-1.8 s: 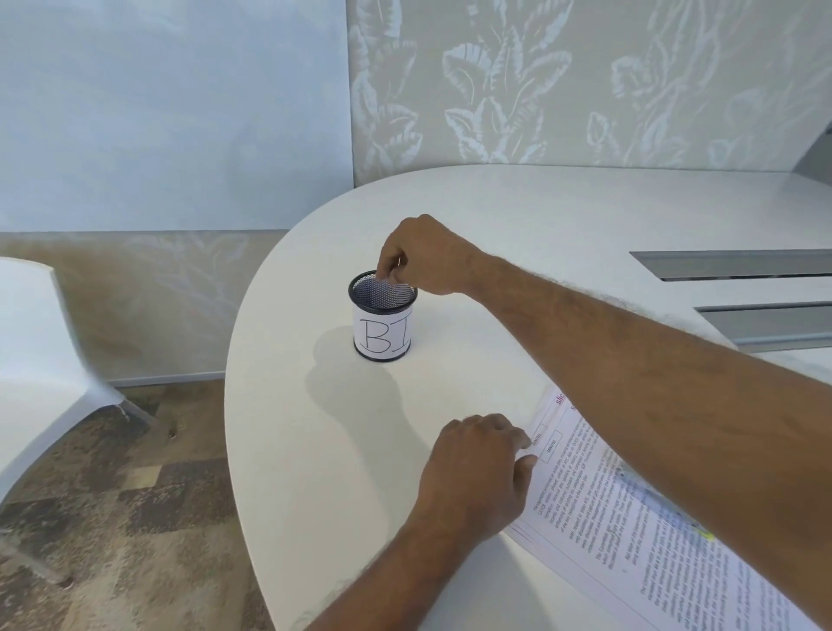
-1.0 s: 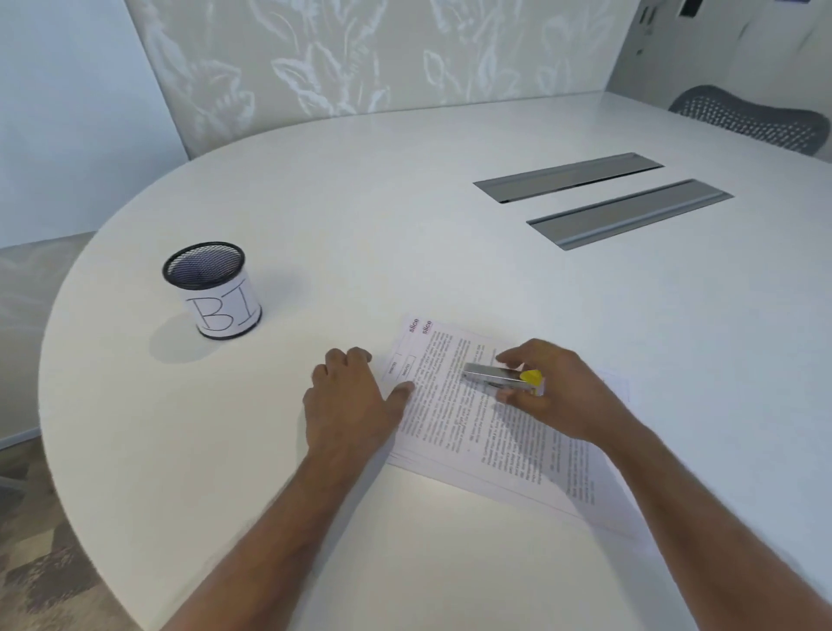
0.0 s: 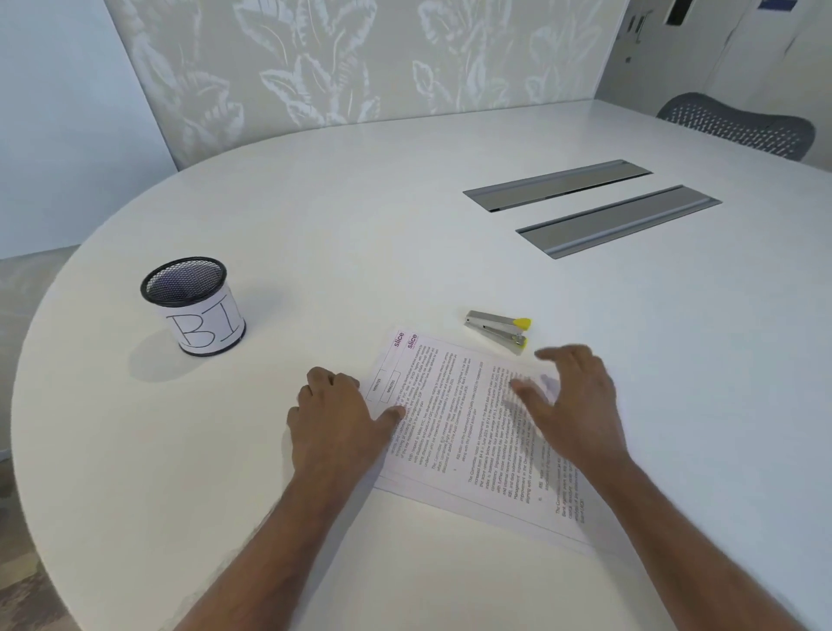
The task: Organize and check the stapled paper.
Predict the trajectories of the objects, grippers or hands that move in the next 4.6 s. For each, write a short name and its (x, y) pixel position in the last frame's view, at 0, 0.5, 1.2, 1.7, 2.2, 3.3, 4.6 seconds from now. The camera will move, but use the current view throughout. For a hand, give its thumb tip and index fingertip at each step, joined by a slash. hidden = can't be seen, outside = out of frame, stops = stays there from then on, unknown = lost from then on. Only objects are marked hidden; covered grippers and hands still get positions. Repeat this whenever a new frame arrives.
stack of printed paper sheets: (478, 433) (478, 433) (479, 424) (496, 380) (574, 360) (475, 415) (488, 259)
left hand: (400, 401)/(350, 389) (400, 388)/(356, 368) (403, 380)/(394, 394) (370, 348)/(392, 339) (406, 409)/(349, 396) (369, 392)/(388, 374) (378, 214)/(419, 187)
right hand: (516, 384)/(538, 359) (509, 413)/(536, 386) (512, 406)/(533, 385) (593, 392)/(579, 365) (660, 390)/(652, 358) (571, 417)/(563, 393) (550, 368)/(559, 321)

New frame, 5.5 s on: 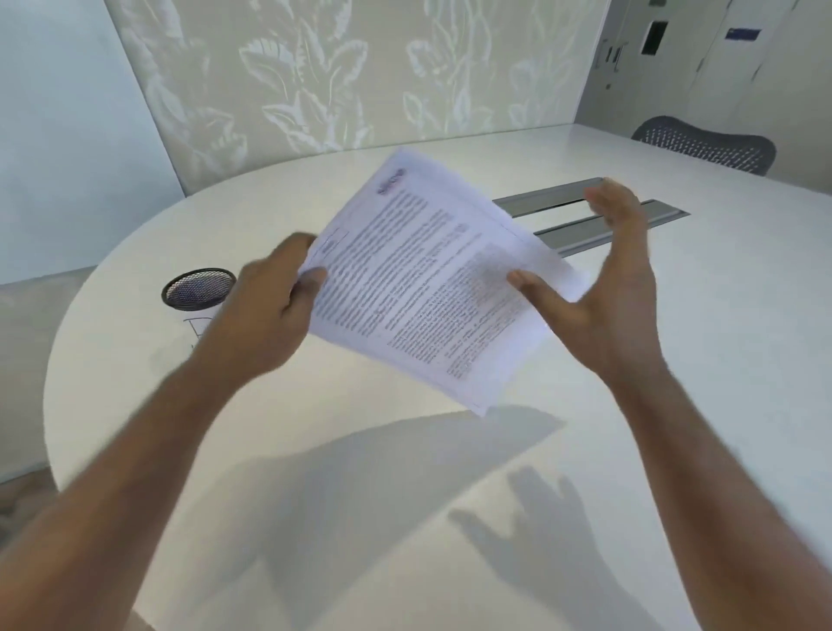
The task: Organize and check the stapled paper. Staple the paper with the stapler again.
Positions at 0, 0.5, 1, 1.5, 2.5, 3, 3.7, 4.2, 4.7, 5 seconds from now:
silver stapler with yellow tips: hidden hidden hidden (502, 325) (501, 282) (446, 257) (422, 281) (382, 281) (372, 283) (369, 283)
stack of printed paper sheets: (435, 280) (438, 270) (432, 308) (415, 397) (417, 420) (422, 408) (421, 413) stops
left hand: (315, 269)/(325, 259) (311, 232)/(308, 192) (353, 308)/(367, 295) (347, 361)/(366, 354) (353, 381)/(373, 376) stops
right hand: (520, 269)/(591, 197) (503, 276)/(500, 260) (483, 332)/(481, 319) (460, 393)/(450, 380) (497, 282)/(499, 287) (447, 260)/(434, 254) (422, 290)/(408, 280) (382, 288)/(372, 281) (371, 290)/(364, 282) (369, 292)/(364, 283)

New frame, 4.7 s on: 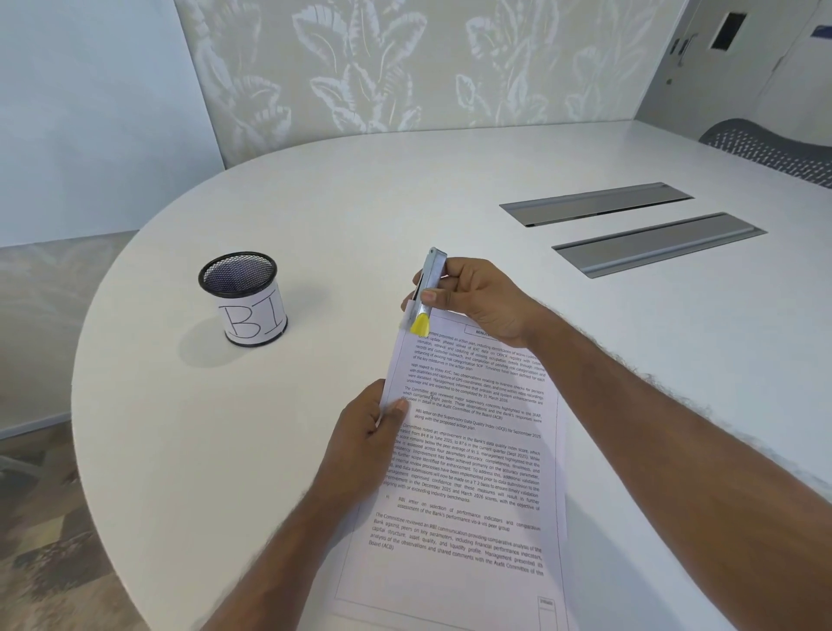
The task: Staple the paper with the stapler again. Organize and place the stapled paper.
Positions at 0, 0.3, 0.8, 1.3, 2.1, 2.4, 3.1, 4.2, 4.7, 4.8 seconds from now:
silver stapler with yellow tips: (426, 291) (422, 291) (473, 246) (525, 330) hidden hidden hidden (542, 340) stops
stack of printed paper sheets: (468, 445) (468, 444) (466, 450) (467, 450) (483, 428) (489, 424) (500, 382) (439, 369) (410, 384) (416, 394)
left hand: (401, 398)/(417, 393) (400, 397)/(417, 391) (400, 402)/(420, 398) (401, 402)/(418, 395) (401, 386)/(425, 374) (407, 379)/(435, 374) (397, 350)/(351, 312) (411, 356)/(437, 322) (348, 353)/(361, 330) (339, 363)/(336, 326)
right hand: (422, 298)/(416, 288) (420, 299)/(415, 289) (466, 255)/(462, 241) (524, 340)/(530, 346) (552, 397)/(535, 381) (547, 391)/(582, 354) (564, 380)/(528, 361) (474, 365)/(439, 310) (476, 377)/(494, 347) (475, 382)/(492, 350)

